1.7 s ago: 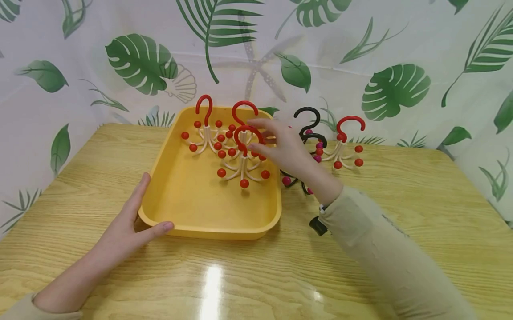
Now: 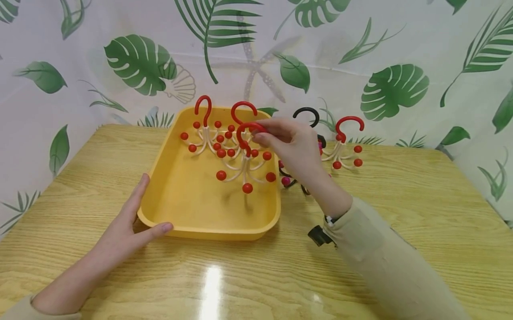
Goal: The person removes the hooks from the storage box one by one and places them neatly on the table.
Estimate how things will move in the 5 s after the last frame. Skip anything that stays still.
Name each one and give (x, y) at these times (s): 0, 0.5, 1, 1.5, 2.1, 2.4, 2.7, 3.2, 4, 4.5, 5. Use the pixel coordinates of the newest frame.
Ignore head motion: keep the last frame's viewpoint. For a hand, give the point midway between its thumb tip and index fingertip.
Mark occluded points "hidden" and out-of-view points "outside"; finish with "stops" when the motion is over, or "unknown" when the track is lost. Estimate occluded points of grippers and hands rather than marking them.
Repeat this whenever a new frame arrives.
cream multi-prong hanger with red hook: (247, 161) (263, 160) (298, 167) (336, 172) (357, 168) (359, 168) (358, 169) (353, 171) (345, 173) stops
right hand: (263, 134) (282, 127) (319, 129) (360, 134) (376, 135) (376, 137) (373, 140) (365, 142) (360, 147) (365, 149) (366, 151)

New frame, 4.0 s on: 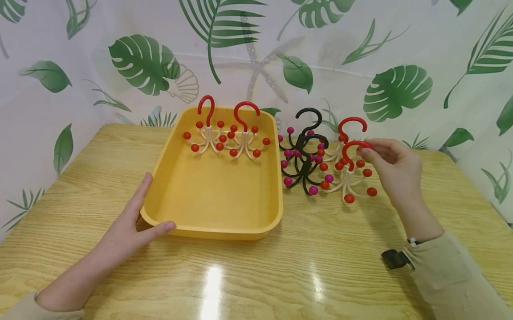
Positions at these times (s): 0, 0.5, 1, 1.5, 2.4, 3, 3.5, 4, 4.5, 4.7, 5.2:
right hand: (362, 148) (367, 150) (368, 152) (369, 153) (369, 153) (368, 152) (371, 145) (364, 127) (319, 112) (297, 108) (257, 96)

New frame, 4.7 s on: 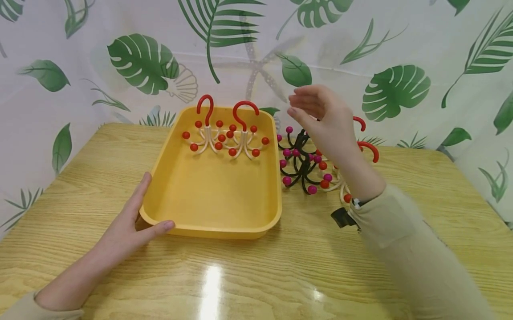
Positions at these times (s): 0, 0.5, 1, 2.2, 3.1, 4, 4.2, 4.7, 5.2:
cream multi-prong hanger with red hook: (207, 130) (207, 130) (207, 130) (207, 130) (203, 132) (216, 135) (223, 140) (254, 154) (292, 172)
right hand: (296, 107) (256, 95) (228, 91) (204, 115) (205, 115) (222, 110) (233, 111) (268, 123) (307, 139)

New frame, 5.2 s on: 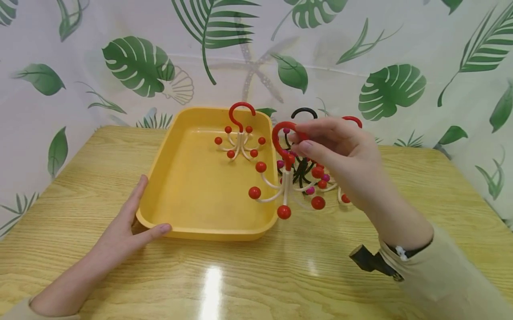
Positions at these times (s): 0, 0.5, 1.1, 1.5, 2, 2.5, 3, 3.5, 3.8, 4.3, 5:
cream multi-prong hanger with red hook: (288, 173) (309, 186) (312, 192) (311, 196) (303, 199) stops
right hand: (302, 140) (323, 153) (328, 158) (326, 163) (318, 169) (316, 171) (319, 173) (322, 175) stops

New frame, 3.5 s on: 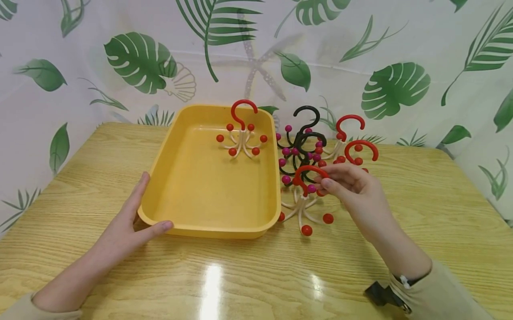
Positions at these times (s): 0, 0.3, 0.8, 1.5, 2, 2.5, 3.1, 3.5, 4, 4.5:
right hand: (324, 174) (326, 174) (326, 176) (326, 178) (328, 177) (327, 177) (323, 175) (319, 167) (305, 151) (270, 121)

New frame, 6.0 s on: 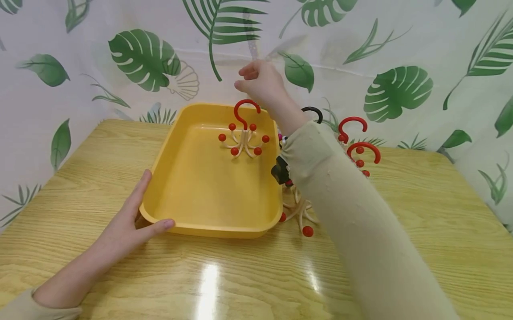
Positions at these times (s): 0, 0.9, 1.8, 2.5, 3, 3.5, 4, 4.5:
cream multi-prong hanger with red hook: (244, 132) (244, 135) (234, 140) (293, 175) (345, 206) (377, 203) (372, 201) hidden
right hand: (246, 86) (252, 110) (243, 106) unknown

